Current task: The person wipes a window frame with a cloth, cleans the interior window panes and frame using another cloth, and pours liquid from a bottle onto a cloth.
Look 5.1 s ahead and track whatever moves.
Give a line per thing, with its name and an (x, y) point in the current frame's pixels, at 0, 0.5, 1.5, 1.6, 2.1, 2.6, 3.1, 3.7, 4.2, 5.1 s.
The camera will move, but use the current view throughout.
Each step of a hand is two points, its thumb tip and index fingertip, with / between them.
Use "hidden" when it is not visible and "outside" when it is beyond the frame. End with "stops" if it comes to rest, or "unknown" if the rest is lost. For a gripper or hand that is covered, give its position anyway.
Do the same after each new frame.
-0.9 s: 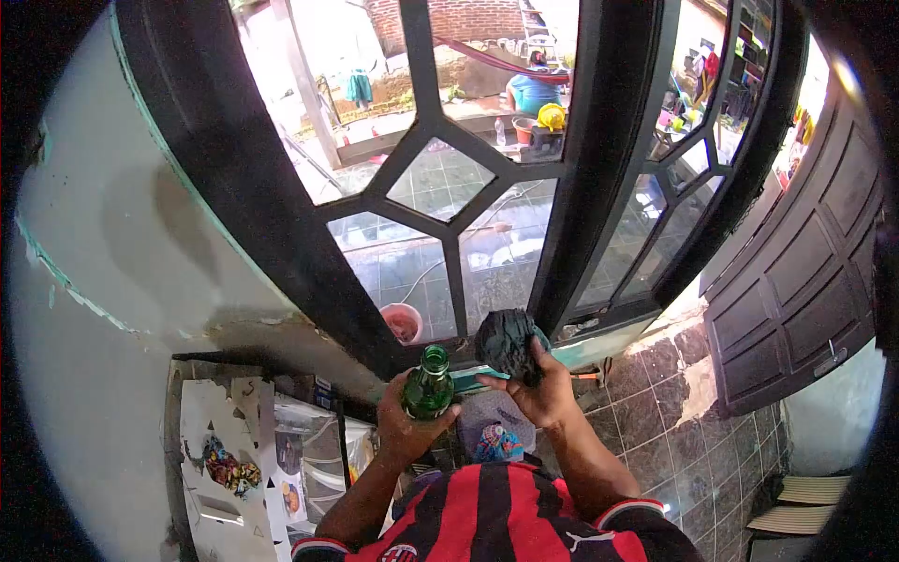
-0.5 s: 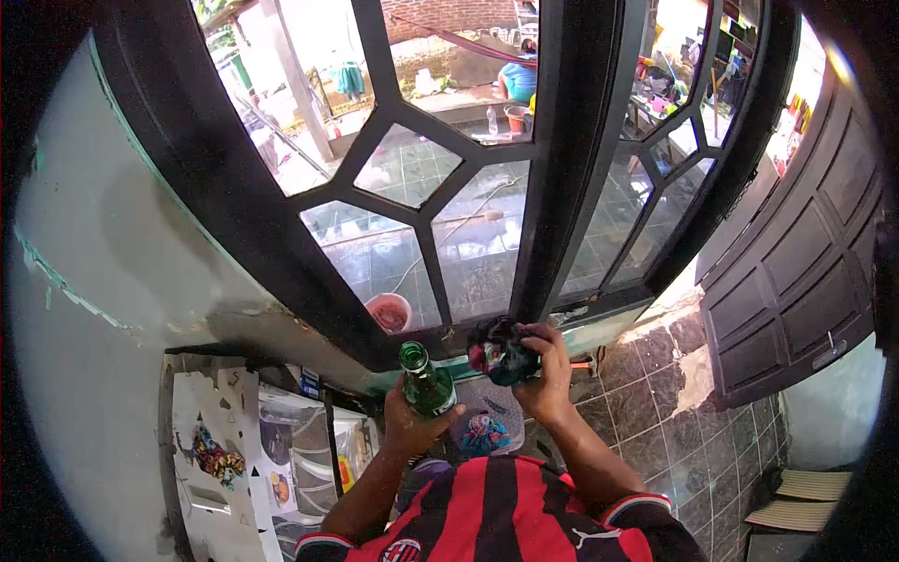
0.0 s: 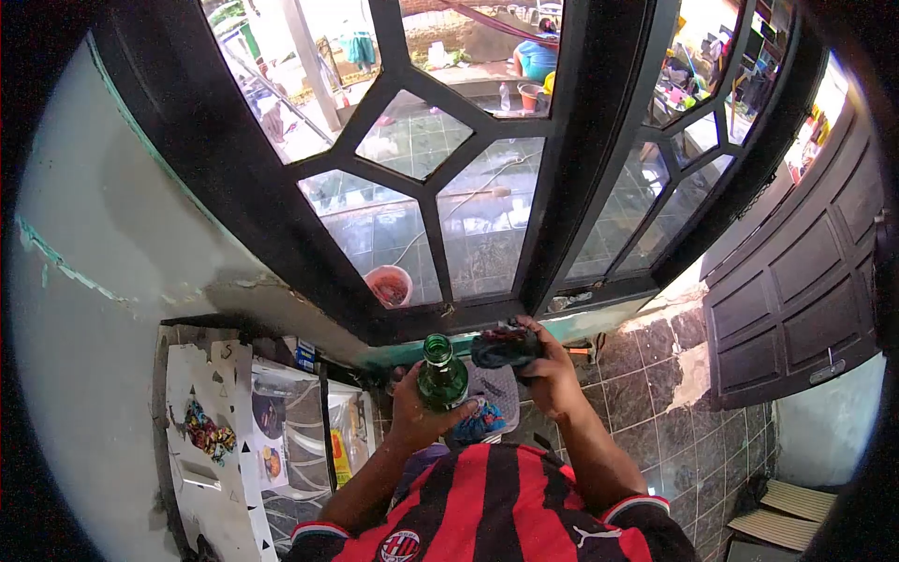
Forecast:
green glass bottle: (441, 377) (297, 375) (191, 372) stops
dark cloth with pink and teal patches: (506, 346) (496, 356) (438, 354) (433, 363) (221, 416) (212, 425) stops
yellow and pink patterned cloth: (208, 433) (208, 433) (208, 433) (200, 423) (205, 478) (214, 471) (369, 351) (427, 348) (420, 318) (418, 313)
left hand: (475, 404)/(451, 368) (342, 378)/(314, 366) (212, 396)/(185, 403) (209, 417)/(182, 420) (170, 490)/(172, 485) (136, 463)/(157, 466) (328, 355)/(360, 364) (374, 343)/(376, 326) (344, 290)/(352, 303) (401, 340)/(397, 314)
right hand: (524, 369)/(518, 319) (492, 358)/(487, 331) (418, 355)/(416, 340) (413, 361)/(408, 344) (197, 428)/(187, 399) (200, 462)/(194, 451) (345, 340)/(337, 323) (462, 351)/(464, 329) (466, 292)/(470, 289) (389, 305)/(388, 290)

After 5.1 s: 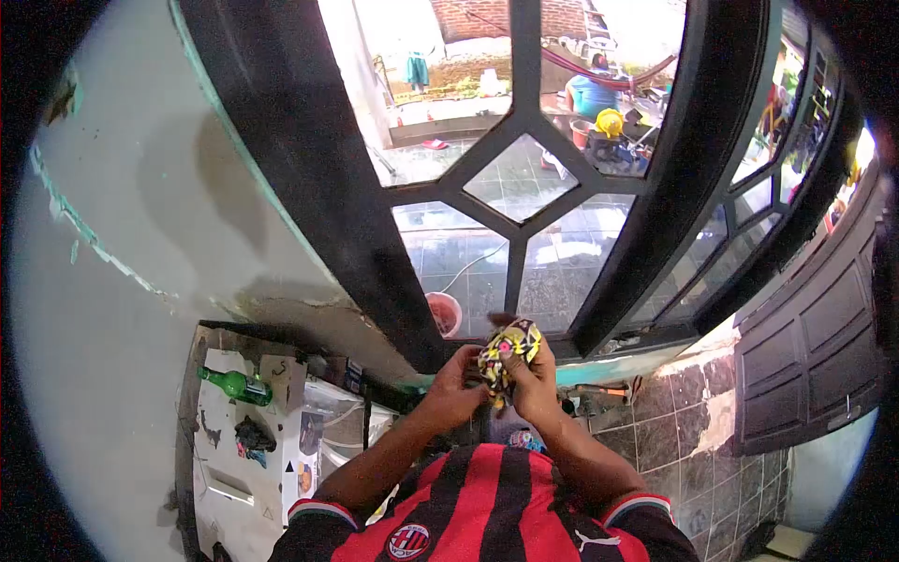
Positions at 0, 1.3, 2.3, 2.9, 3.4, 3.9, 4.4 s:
green glass bottle: (239, 386) (235, 385) (426, 364) (484, 373) (513, 382) (531, 391) (539, 387)
yellow and pink patterned cloth: (508, 355) (407, 374) (478, 346) (545, 374) (578, 366) (570, 383) (597, 368)
left hand: (494, 381)/(491, 356) (250, 387)/(218, 400) (422, 387)/(407, 339) (461, 401)/(467, 345) (503, 410)/(506, 356) (510, 417)/(515, 365) (528, 417)/(529, 362)
right hand: (501, 351)/(499, 335) (419, 360)/(408, 358) (496, 358)/(480, 335) (555, 365)/(541, 348) (580, 370)/(573, 351) (576, 379)/(563, 371) (600, 369)/(591, 355)

